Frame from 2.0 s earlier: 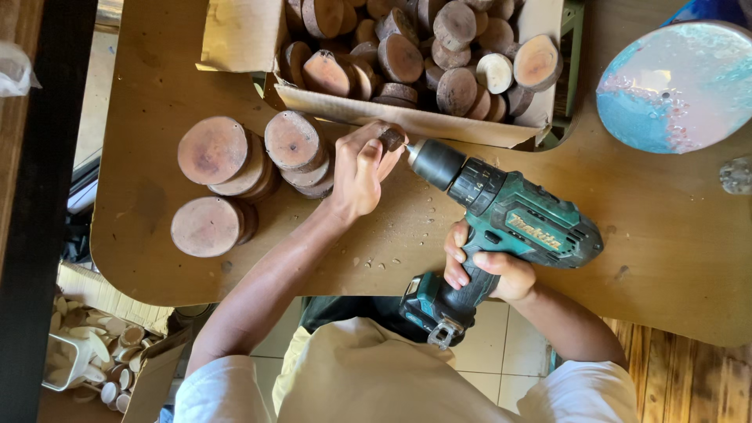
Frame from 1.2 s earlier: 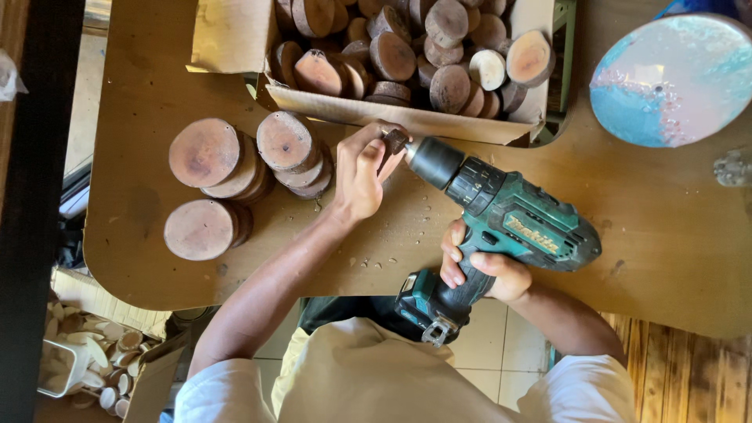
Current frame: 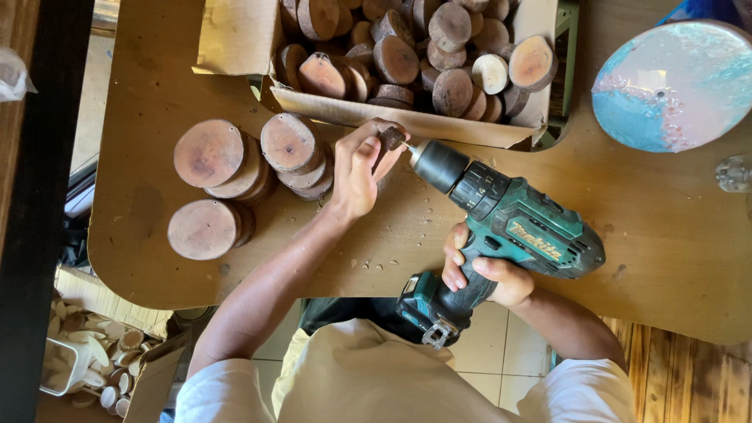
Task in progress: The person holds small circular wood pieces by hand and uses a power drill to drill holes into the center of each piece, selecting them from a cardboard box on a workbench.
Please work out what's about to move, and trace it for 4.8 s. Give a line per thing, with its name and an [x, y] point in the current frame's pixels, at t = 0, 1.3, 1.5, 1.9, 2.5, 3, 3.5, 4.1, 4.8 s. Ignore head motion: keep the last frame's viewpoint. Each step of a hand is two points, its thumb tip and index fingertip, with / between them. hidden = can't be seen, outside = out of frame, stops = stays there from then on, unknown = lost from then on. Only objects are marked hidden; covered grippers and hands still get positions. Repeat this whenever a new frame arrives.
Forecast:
teal Makita cordless drill: [508, 223] [506, 223] [506, 223] [507, 222] [507, 221] [509, 221] [527, 193] [490, 193] [473, 190]
reddish-brown wood disc with dark bark: [390, 140] [396, 146] [395, 143] [397, 148] [397, 146] [392, 140] [374, 140] [378, 148] [394, 176]
left hand: [373, 134]/[409, 132] [380, 138]/[416, 139] [379, 137]/[415, 136] [385, 140]/[419, 138] [385, 139]/[419, 140] [377, 130]/[412, 133] [350, 121]/[393, 120] [360, 137]/[390, 117] [399, 211]/[384, 142]
right hand: [477, 265]/[458, 246] [479, 265]/[457, 245] [479, 265]/[457, 245] [478, 264]/[458, 245] [479, 266]/[459, 244] [480, 263]/[459, 242] [517, 241]/[478, 201] [486, 226]/[445, 193] [473, 215]/[431, 191]

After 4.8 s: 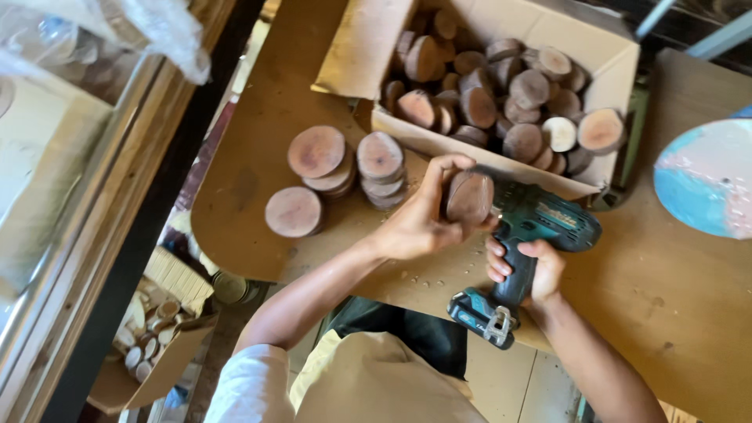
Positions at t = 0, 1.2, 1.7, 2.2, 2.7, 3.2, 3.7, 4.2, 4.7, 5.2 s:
reddish-brown wood disc with dark bark: [469, 197] [292, 208] stops
small pale yellow wood disc: [559, 133] [559, 133] [559, 133] [559, 133] [559, 133] [559, 133] [559, 133] [563, 134] [576, 125] [551, 169]
left hand: [469, 226]/[468, 166] [306, 246]/[288, 180] [307, 251]/[283, 178] [304, 243]/[281, 177] [445, 193]/[442, 151] [493, 96]/[501, 86] [558, 137]/[585, 106] [556, 128]/[561, 120] [587, 106]/[579, 101] [540, 151]/[583, 145]

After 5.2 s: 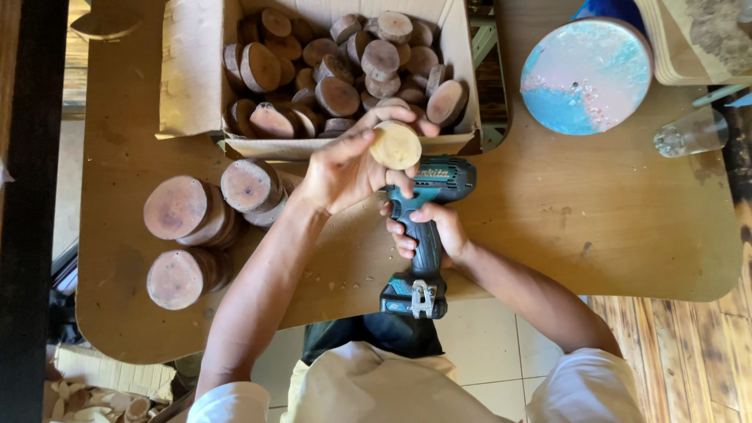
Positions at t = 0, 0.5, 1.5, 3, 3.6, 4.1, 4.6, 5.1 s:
teal Makita cordless drill: [423, 195] [420, 196] [446, 214] [440, 211] [440, 213] [442, 217] stops
small pale yellow wood disc: [396, 145] [341, 168] [327, 170] [328, 175] stops
left hand: [372, 134]/[414, 112] [320, 153]/[362, 145] [306, 157]/[345, 151] [311, 161]/[347, 163] [313, 162]/[346, 164] [314, 164]/[348, 165] stops
right hand: [414, 218]/[384, 208] [417, 221]/[388, 211] [438, 258]/[405, 227] [434, 250]/[403, 234] [434, 255]/[403, 234] [434, 259]/[405, 235] [435, 259]/[411, 239] [436, 260]/[413, 241]

